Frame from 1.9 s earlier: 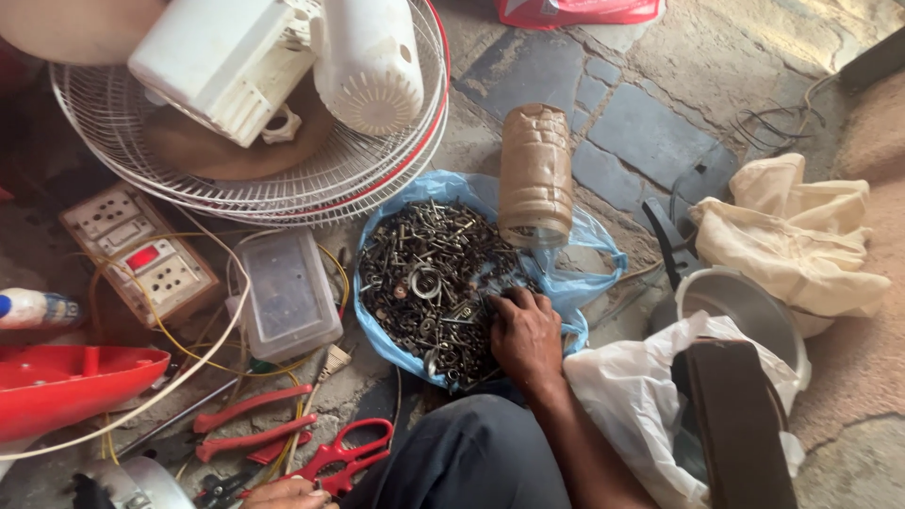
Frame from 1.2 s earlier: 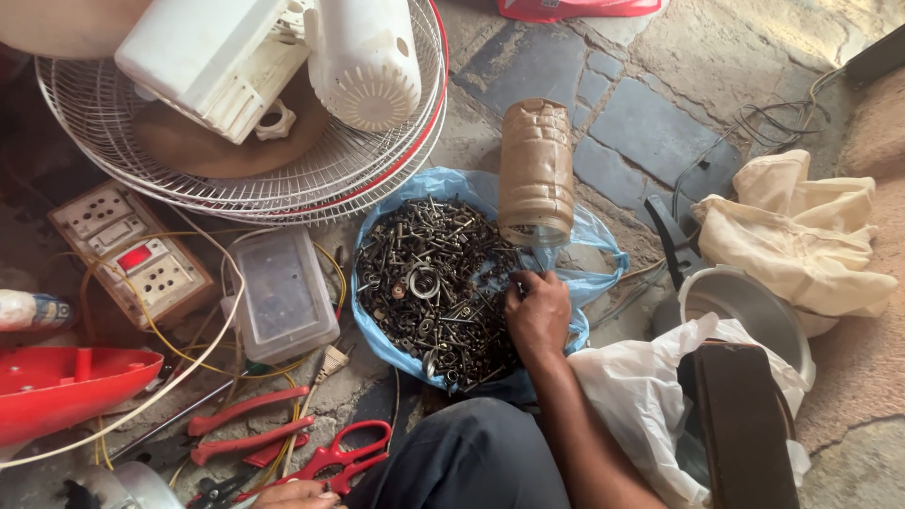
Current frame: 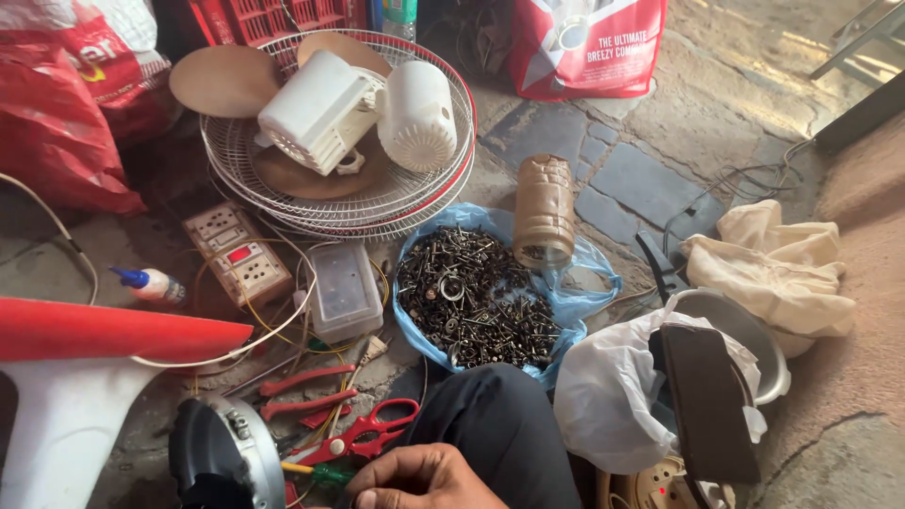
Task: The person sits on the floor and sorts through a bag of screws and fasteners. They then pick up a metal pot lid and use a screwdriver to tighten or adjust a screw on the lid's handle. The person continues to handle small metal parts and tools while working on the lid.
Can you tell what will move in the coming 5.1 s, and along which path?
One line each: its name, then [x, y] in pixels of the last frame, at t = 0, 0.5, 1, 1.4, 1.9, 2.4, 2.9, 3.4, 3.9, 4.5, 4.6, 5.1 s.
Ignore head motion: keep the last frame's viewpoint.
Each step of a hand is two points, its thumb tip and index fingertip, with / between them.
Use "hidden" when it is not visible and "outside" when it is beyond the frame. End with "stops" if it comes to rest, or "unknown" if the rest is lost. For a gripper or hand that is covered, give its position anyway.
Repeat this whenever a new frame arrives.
black lid handle: [209, 464] [209, 464] [209, 464] [209, 464] [226, 493] outside outside outside [320, 491] [350, 411] [352, 364] [315, 354]
right hand: [369, 497]/[360, 492] outside outside [365, 494]/[365, 489] [369, 475]/[364, 469] [355, 475]/[352, 466] [282, 506]/[278, 492] [294, 490]/[294, 448] [353, 473]/[344, 454] [329, 437]/[318, 404] [325, 394]/[324, 381] [294, 378]/[304, 367]

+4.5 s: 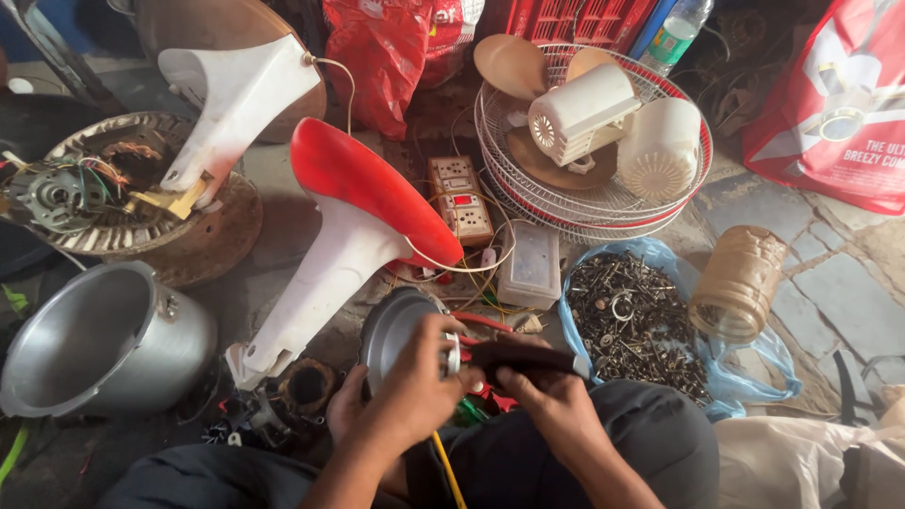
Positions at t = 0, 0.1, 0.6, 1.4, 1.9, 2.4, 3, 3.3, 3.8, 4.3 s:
black lid handle: [523, 358] [533, 323] [510, 300] [504, 298] [504, 303] [505, 302] [510, 298] stops
small screw: hidden hidden hidden hidden [515, 320] [483, 321] hidden hidden hidden hidden
left hand: [472, 373]/[452, 328] [465, 357]/[435, 312] [468, 360]/[434, 302] [473, 346]/[441, 291] [480, 340]/[455, 304] [479, 346]/[457, 302] [482, 342]/[457, 302] [479, 341]/[457, 298] stops
right hand: [503, 368]/[499, 340] [507, 335]/[504, 325] [482, 311]/[487, 307] [478, 309]/[481, 308] [506, 322]/[515, 319] [477, 319]/[481, 308] [477, 317]/[483, 315] [477, 314]/[480, 314] [473, 309]/[482, 315] [481, 312]/[486, 312]

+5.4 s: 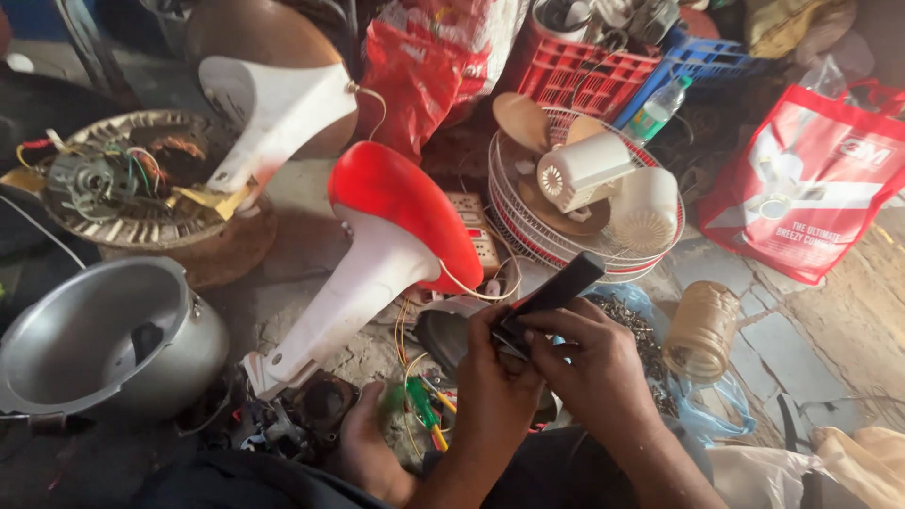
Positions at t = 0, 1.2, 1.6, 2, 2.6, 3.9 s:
metal pot lid: [474, 356] [455, 380] [453, 379] [459, 391] [430, 431] outside
black lid handle: [552, 294] [512, 330] [500, 322] [503, 309] [431, 343] [187, 363]
left hand: [541, 352]/[507, 309] [507, 380]/[480, 335] [503, 369]/[473, 322] [513, 379]/[474, 315] [460, 414]/[426, 334] [190, 484]/[96, 382]
right hand: [533, 344]/[525, 320] [496, 371]/[497, 352] [494, 368]/[503, 336] [528, 370]/[523, 333] [481, 395]/[471, 353] [430, 352]/[371, 239]

